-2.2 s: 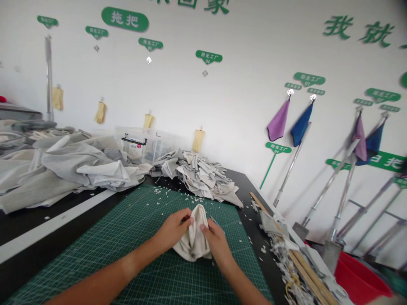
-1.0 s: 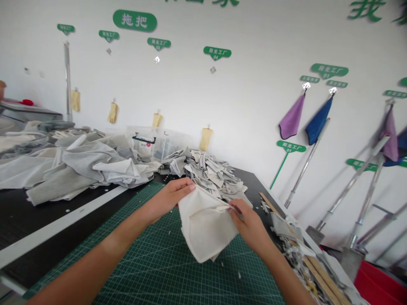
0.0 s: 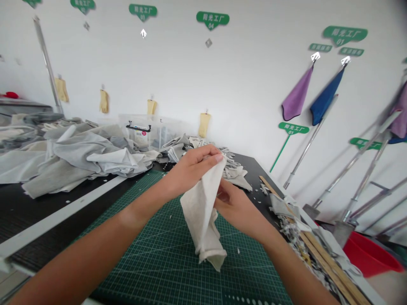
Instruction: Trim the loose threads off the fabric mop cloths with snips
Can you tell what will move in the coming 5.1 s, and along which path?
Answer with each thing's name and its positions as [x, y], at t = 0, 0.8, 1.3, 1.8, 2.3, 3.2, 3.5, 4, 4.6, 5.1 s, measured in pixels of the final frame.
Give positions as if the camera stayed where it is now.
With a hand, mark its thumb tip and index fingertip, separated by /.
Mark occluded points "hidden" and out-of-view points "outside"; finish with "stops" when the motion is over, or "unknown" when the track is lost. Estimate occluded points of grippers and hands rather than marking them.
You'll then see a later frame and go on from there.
off-white fabric mop cloth: [202, 212] [187, 198] [201, 193] [214, 167] [209, 232] [196, 254] [198, 249] [197, 247] [194, 253] [194, 256]
blue thread snips: hidden hidden [223, 206] [223, 206] [223, 206] [223, 206] [229, 207] [227, 195] [192, 194] [194, 192]
left hand: [223, 155]/[223, 165] [206, 134]/[206, 143] [206, 134]/[206, 143] [179, 92]/[184, 103] [181, 150]/[181, 153] [174, 189]/[173, 193] [176, 187]/[174, 190] [181, 182]/[180, 188] [183, 190]/[185, 191] [183, 190]/[186, 192]
right hand: [212, 196]/[209, 193] [209, 188]/[212, 174] [225, 176]/[223, 175] [280, 146]/[280, 142] [250, 176]/[245, 185] [229, 210]/[232, 211] [231, 210]/[234, 211] [228, 193]/[228, 199] [191, 192]/[195, 193] [193, 190]/[191, 196]

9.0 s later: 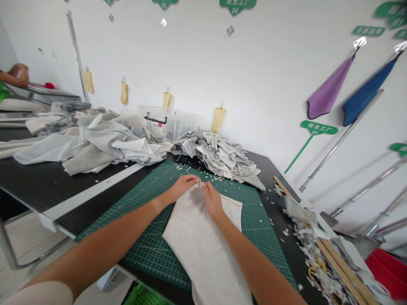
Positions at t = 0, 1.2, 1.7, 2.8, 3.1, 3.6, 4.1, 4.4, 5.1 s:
off-white fabric mop cloth: [205, 242] [205, 242] [205, 243] [203, 237] [201, 234] [201, 238] [204, 239] stops
blue thread snips: [203, 185] [202, 186] [202, 185] hidden hidden [239, 195] stops
left hand: [200, 181]/[201, 182] [200, 182]/[201, 183] [200, 182]/[201, 185] [185, 177]/[184, 178] [179, 176]/[178, 178] [195, 180]/[197, 177] [224, 195]/[224, 193] [225, 194]/[225, 194] [227, 192]/[224, 198]
right hand: [205, 185]/[205, 193] [203, 186]/[203, 192] [203, 186]/[203, 191] [220, 180]/[215, 189] [226, 181]/[222, 190] [233, 194]/[235, 196] [232, 195]/[232, 197] stops

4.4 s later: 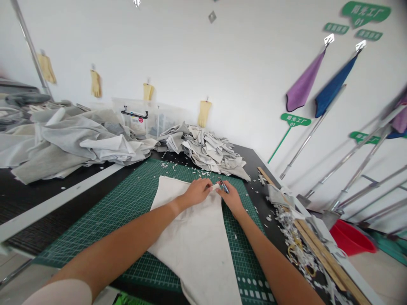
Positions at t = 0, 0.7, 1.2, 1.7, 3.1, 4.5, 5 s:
blue thread snips: [225, 186] [226, 187] [224, 187] [219, 186] [216, 187] stops
right hand: [219, 188]/[218, 185] [218, 187]/[218, 188] [219, 186]/[220, 193] stops

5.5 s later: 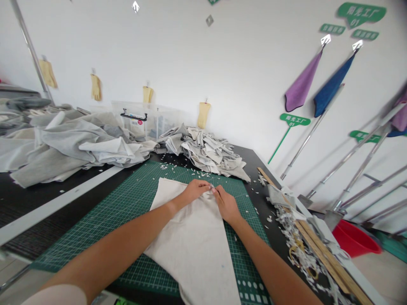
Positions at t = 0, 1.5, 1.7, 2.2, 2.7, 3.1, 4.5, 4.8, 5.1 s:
off-white fabric mop cloth: [191, 238] [191, 238] [191, 237] [191, 237] [192, 234] [192, 226] [181, 211] [180, 211] [176, 205]
blue thread snips: [214, 189] [221, 189] [222, 189] [220, 191] [218, 192] [218, 203] [238, 194] [235, 190] [235, 191]
left hand: [211, 187]/[211, 191] [212, 186]/[212, 189] [212, 186]/[213, 189] [212, 185]/[212, 188] [204, 176]/[206, 178] [196, 156]/[197, 158] [161, 154]/[160, 156] [182, 165]/[184, 162] [227, 190]/[227, 187]
right hand: [216, 191]/[216, 196] [217, 188]/[218, 193] [215, 190]/[216, 192] [215, 191]/[217, 197] [211, 194]/[219, 200] [212, 211]/[226, 212] [234, 201]/[241, 204] [229, 193]/[231, 196] [229, 194]/[229, 196]

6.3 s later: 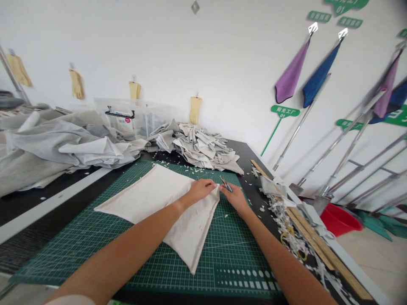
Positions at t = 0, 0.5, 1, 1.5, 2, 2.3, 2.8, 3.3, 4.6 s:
blue thread snips: [227, 186] [227, 187] [227, 187] [226, 186] [223, 185] stops

